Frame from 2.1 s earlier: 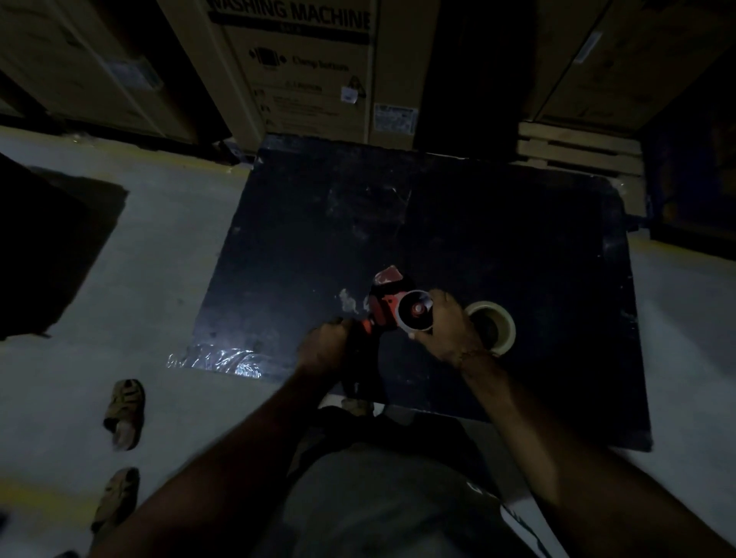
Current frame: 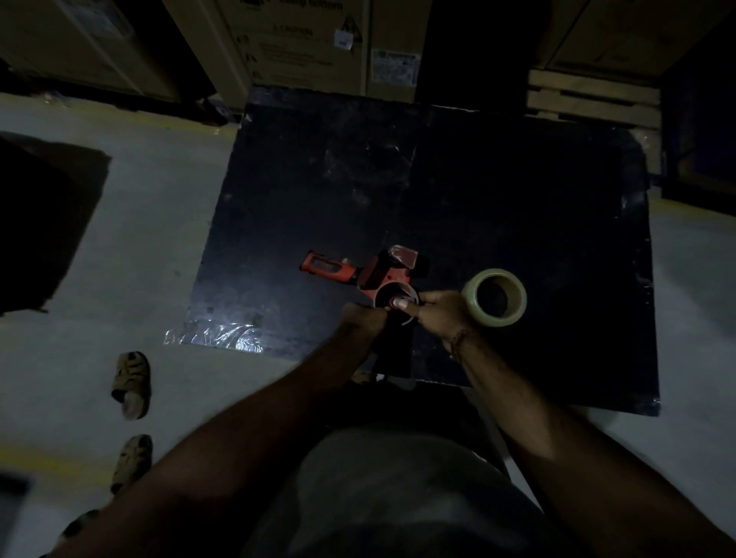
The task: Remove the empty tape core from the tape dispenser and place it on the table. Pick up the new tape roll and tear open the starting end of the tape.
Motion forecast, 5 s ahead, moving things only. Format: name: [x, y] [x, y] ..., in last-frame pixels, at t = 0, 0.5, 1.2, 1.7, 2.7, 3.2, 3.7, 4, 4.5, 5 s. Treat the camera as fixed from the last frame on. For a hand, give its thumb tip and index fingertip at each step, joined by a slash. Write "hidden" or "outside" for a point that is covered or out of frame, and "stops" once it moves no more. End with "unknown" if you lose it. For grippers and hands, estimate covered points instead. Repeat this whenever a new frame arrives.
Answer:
empty white tape core: [397, 301] [397, 303] [397, 303] [395, 300] [454, 260] [505, 264] [558, 269] stops
roll of clear yellowish tape: [495, 298] [495, 298] [495, 298] [495, 298] [495, 298] [495, 298] [495, 298] [485, 299] [444, 298] [421, 292]
right hand: [394, 303]/[403, 305] [388, 300]/[396, 304] [388, 301]/[396, 311] [390, 301]/[400, 311] [477, 255]/[472, 281] unknown

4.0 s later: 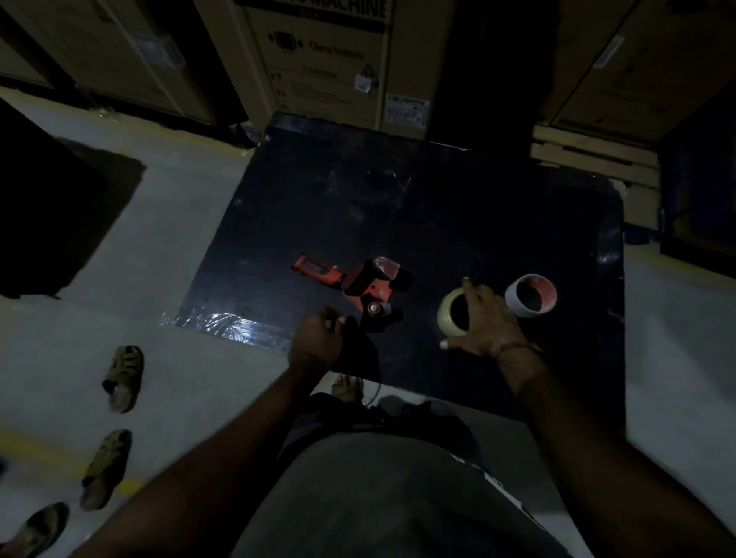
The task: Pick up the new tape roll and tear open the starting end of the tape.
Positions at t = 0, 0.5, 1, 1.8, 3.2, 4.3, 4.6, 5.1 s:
red tape dispenser: [360, 282] [357, 283] [351, 280] [353, 287] [342, 270] [351, 255] [351, 270] [369, 283]
roll of clear yellowish tape: [458, 313] [416, 303] [395, 297] [383, 290] [382, 262] [395, 261] [406, 269] [425, 272]
left hand: [341, 321]/[339, 322] [316, 293]/[317, 257] [311, 307]/[316, 294] [319, 314]/[320, 303] [372, 283]/[373, 281] [353, 253]/[363, 271] [353, 264]/[364, 283] [368, 277]/[350, 285]
right hand: [438, 346]/[470, 280] [388, 324]/[434, 280] [366, 316]/[421, 266] [354, 311]/[407, 256] [399, 265]/[404, 253] [412, 258]/[407, 250] [428, 258]/[419, 268] [445, 264]/[443, 252]

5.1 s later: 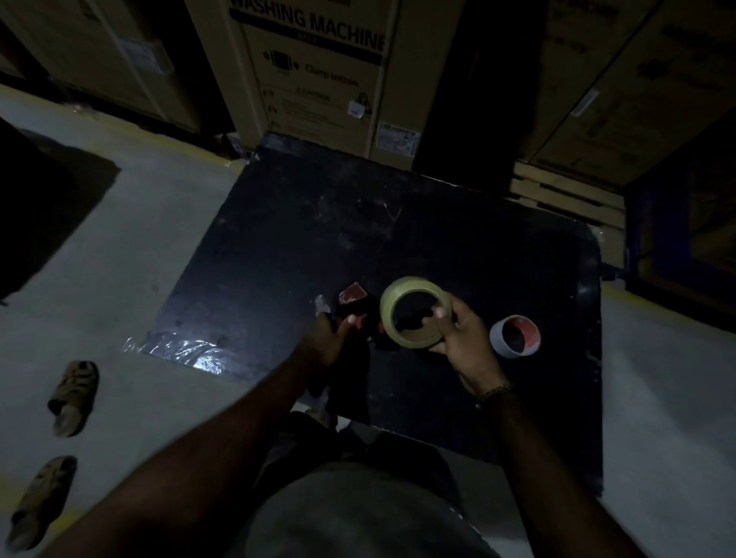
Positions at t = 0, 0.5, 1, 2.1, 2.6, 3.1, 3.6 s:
red tape dispenser: [355, 316] [358, 305] hidden hidden hidden hidden [375, 337]
roll of clear yellowish tape: [415, 312] [421, 307] [418, 306] [408, 304] [410, 306] [428, 283] [422, 296]
left hand: [355, 312]/[335, 316] [369, 297]/[360, 292] [406, 302]/[408, 289] [409, 305]/[406, 289] [414, 305]/[415, 293] [424, 295]/[420, 280] [426, 273]/[425, 284]
right hand: [436, 306]/[434, 292] [445, 303]/[436, 287] [463, 275]/[460, 253] [434, 283]/[435, 289] [421, 279]/[425, 273] [454, 226]/[461, 239] [464, 225]/[467, 238]

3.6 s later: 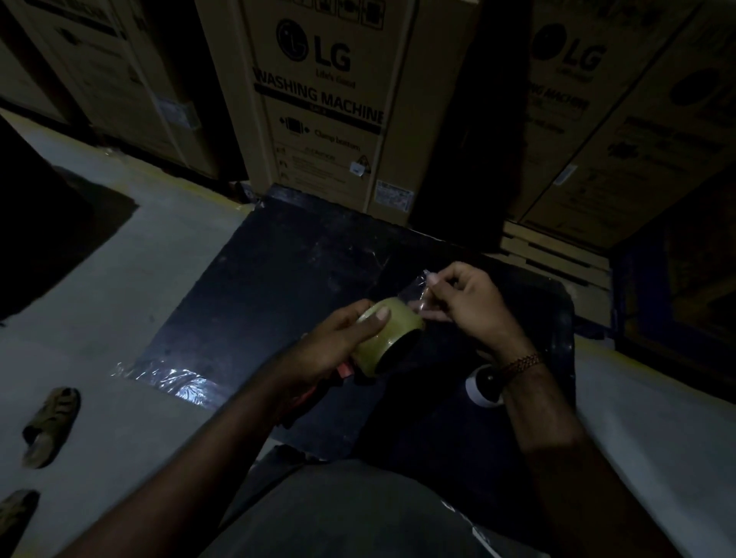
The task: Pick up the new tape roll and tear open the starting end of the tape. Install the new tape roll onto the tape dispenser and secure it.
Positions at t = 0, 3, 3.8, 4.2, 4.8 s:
red tape dispenser: [342, 372] [327, 357] stops
roll of clear yellowish tape: [388, 337] [365, 366] stops
left hand: [389, 315]/[391, 326] [321, 364]/[317, 357] [348, 360]/[311, 353] [349, 356]/[305, 345] [349, 367]/[320, 365]
right hand: [429, 277]/[430, 287] [378, 355]/[402, 326] [374, 358]/[398, 337] [373, 363]/[398, 339] [374, 363]/[408, 356]

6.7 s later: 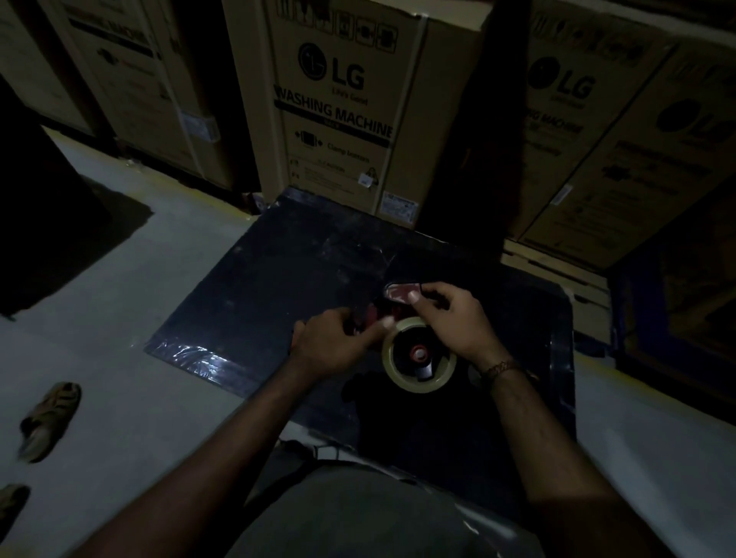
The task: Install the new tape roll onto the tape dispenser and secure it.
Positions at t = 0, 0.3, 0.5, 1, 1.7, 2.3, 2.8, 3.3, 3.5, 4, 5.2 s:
red tape dispenser: [377, 316] [383, 325] [387, 328] [395, 329] [403, 325] [395, 317] [389, 315] [383, 315] [383, 321] [389, 324] [400, 315]
roll of clear yellowish tape: [419, 354] [417, 366] [423, 368] [432, 366] [448, 352] [425, 333] [414, 324] [411, 324] [408, 337] [412, 357] [425, 344]
left hand: [392, 318]/[361, 340] [385, 300]/[361, 350] [384, 297]/[364, 342] [380, 300]/[383, 301] [408, 354]/[388, 297] [390, 333]/[371, 284] [388, 328]/[365, 283] [383, 331]/[362, 283] [383, 336]/[362, 285] [389, 345]/[375, 291] [378, 335]/[385, 278]
right hand: [411, 292]/[414, 290] [410, 302]/[422, 293] [414, 303]/[429, 294] [431, 296]/[446, 292] [448, 286]/[462, 292] [408, 309]/[438, 304] [401, 316]/[416, 303] [395, 309]/[397, 307] [396, 301]/[395, 310] [399, 291]/[401, 300] [427, 259]/[424, 271]

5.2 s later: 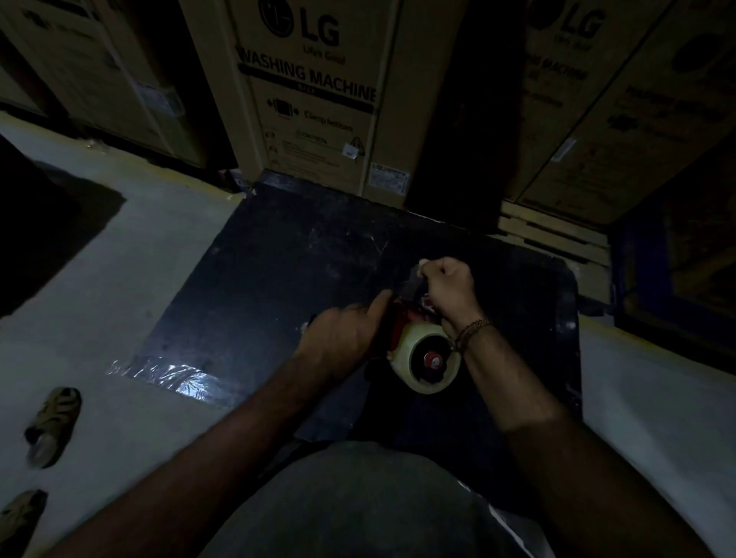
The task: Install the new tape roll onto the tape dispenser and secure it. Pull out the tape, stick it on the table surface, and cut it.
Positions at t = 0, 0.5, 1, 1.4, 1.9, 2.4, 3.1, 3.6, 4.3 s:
red tape dispenser: [398, 327] [396, 329] [392, 329] [392, 330] [379, 333] [398, 296] [401, 326] [463, 404] [471, 532]
roll of clear yellowish tape: [427, 358] [428, 359] [421, 358] [421, 362] [413, 358] [445, 310] [459, 317] [534, 375] [517, 497]
left hand: [375, 347]/[378, 288] [377, 346]/[376, 288] [366, 352]/[366, 293] [358, 352]/[370, 296] [369, 357]/[363, 306] [408, 319]/[383, 272] [407, 343]/[402, 320] [474, 432]/[475, 396] [466, 425]/[473, 473]
right hand: [424, 260]/[422, 275] [427, 249]/[420, 263] [433, 262]/[428, 266] [429, 265]/[427, 270] [446, 290]/[440, 285] [488, 294]/[448, 300] [474, 342]/[439, 344] [480, 400]/[455, 397] [479, 543]/[462, 519]

